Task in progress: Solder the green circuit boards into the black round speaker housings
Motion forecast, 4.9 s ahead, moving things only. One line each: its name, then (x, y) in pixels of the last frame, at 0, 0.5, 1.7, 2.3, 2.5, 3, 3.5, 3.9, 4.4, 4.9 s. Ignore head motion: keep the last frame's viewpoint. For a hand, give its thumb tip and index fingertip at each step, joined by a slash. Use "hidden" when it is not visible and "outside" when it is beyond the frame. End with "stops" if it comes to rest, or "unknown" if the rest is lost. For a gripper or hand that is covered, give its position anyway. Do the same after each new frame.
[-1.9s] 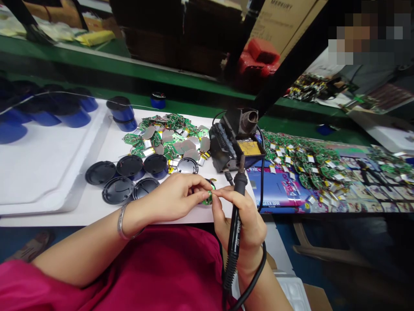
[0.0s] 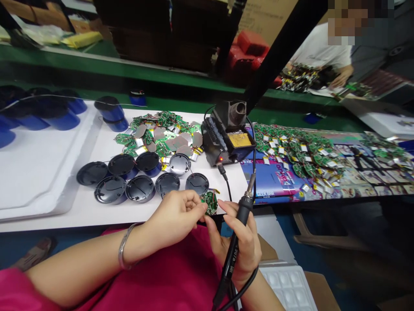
black soldering iron: (236, 238) (242, 236) (228, 216) (230, 215) (230, 215) (229, 215) (216, 217) (218, 216) (215, 221) (219, 217)
round green circuit board: (210, 202) (215, 195) (203, 187) stops
left hand: (209, 204)/(202, 216) (210, 197)/(205, 206) (200, 185)/(206, 185) (203, 189)/(209, 190) (203, 187)/(207, 191) (201, 184)/(202, 190) (202, 189)/(204, 194) (200, 189)/(201, 194) (197, 190)/(198, 195) (201, 191)/(203, 196)
right hand: (211, 218)/(223, 218) (215, 213)/(228, 214) (209, 198)/(212, 198) (209, 192)/(214, 188) (209, 192)/(215, 189) (210, 194)/(214, 192) (205, 202)/(206, 197) (203, 202)/(206, 197) (199, 204)/(203, 200) (208, 200)/(207, 196)

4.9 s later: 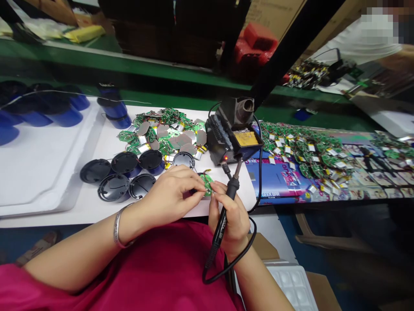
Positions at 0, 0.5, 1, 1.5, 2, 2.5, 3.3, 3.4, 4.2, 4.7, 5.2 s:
black soldering iron: (224, 218) (274, 229) (284, 245) (270, 253) (271, 248) (265, 251) (274, 230) (272, 231) (233, 228) (225, 226) (226, 227)
left hand: (205, 191)/(207, 196) (202, 190)/(205, 195) (200, 191)/(202, 197) (198, 191)/(202, 199) (199, 190)/(202, 198) (199, 190)/(201, 198) (198, 191)/(200, 198) (198, 190)/(201, 198) (197, 190)/(199, 198) stops
right hand: (212, 200)/(212, 197) (266, 224)/(259, 197) (263, 227)/(267, 220) (251, 231)/(259, 235) (249, 224)/(259, 230) (246, 224)/(252, 250) (256, 217)/(263, 200) (246, 210)/(255, 198) (219, 205)/(212, 195) (215, 207)/(208, 196) (215, 206)/(207, 198)

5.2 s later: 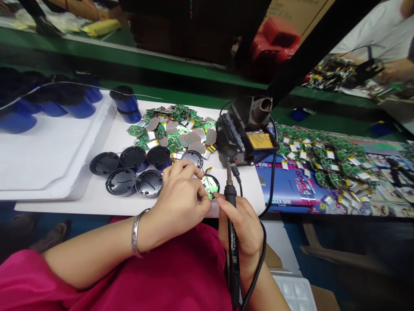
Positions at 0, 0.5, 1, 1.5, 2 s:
black soldering iron: (233, 233) (286, 225) (292, 226) (290, 218) (288, 216)
right hand: (221, 210)/(215, 201) (255, 207)/(266, 191) (260, 206)/(275, 209) (252, 204)/(267, 205) (249, 205)/(262, 204)

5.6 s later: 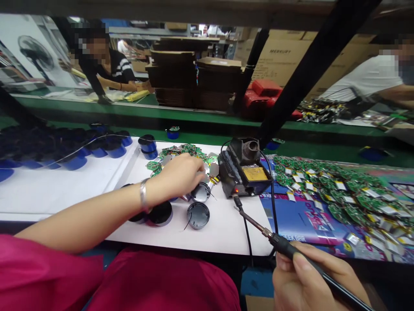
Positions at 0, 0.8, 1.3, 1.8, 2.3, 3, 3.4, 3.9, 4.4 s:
black soldering iron: (310, 266) (276, 238) (252, 228) (240, 245) (218, 236) (211, 252) (229, 250) (230, 248) (231, 246)
round green circuit board: hidden (200, 166) (193, 187) (201, 203) (204, 187) (200, 213) stops
left hand: (203, 176)/(200, 175) (196, 168)/(201, 159) (198, 185)/(200, 179) (208, 199)/(205, 188) (192, 224)/(194, 230) (194, 219)/(202, 221) (203, 216)/(206, 221) stops
right hand: (289, 248)/(295, 249) (252, 218)/(256, 203) (220, 212)/(226, 197) (213, 211)/(213, 204) (207, 205)/(206, 195) (205, 229)/(201, 220) (213, 222)/(211, 212) stops

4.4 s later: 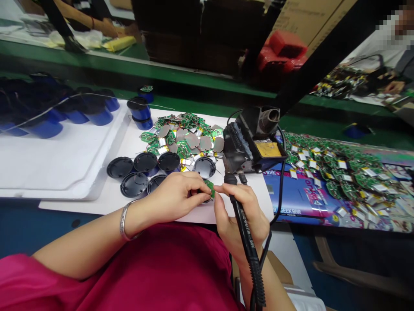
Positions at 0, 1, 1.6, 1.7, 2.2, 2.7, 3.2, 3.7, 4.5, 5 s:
black soldering iron: (243, 225) (244, 225) (246, 227) (247, 227) (244, 224) (243, 228) (227, 233) (233, 233) (308, 255) (277, 261)
left hand: (210, 194)/(213, 197) (211, 193)/(214, 197) (209, 193)/(213, 197) (209, 193)/(213, 197) (210, 194)/(213, 199) (211, 193)/(211, 198) (206, 196)/(205, 202) (207, 197)/(207, 201) (203, 200)/(205, 206) (203, 199)/(204, 205)
right hand: (219, 198)/(222, 189) (220, 198)/(223, 190) (221, 201)/(226, 191) (221, 201)/(226, 192) (219, 198)/(223, 187) (221, 202)/(220, 193) (215, 209)/(211, 199) (217, 206)/(217, 198) (283, 231)/(287, 222) (247, 239)/(258, 245)

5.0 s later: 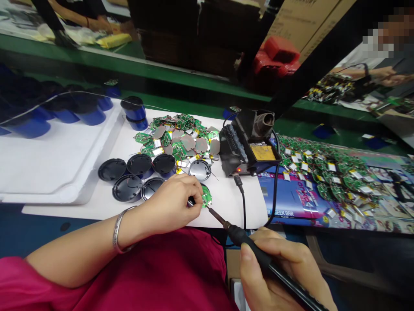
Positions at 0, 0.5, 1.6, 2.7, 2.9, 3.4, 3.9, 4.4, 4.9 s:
black soldering iron: (272, 266) (271, 264) (235, 237) (289, 224) (290, 224) (284, 219) (280, 218) (289, 226) (292, 231)
right hand: (242, 244)/(253, 250) (241, 242)/(251, 246) (217, 212)/(210, 201) (260, 205)/(259, 199) (259, 207)/(261, 206) (250, 205)/(252, 210) (247, 205)/(250, 209) (260, 210)/(268, 209) (262, 210)/(268, 208)

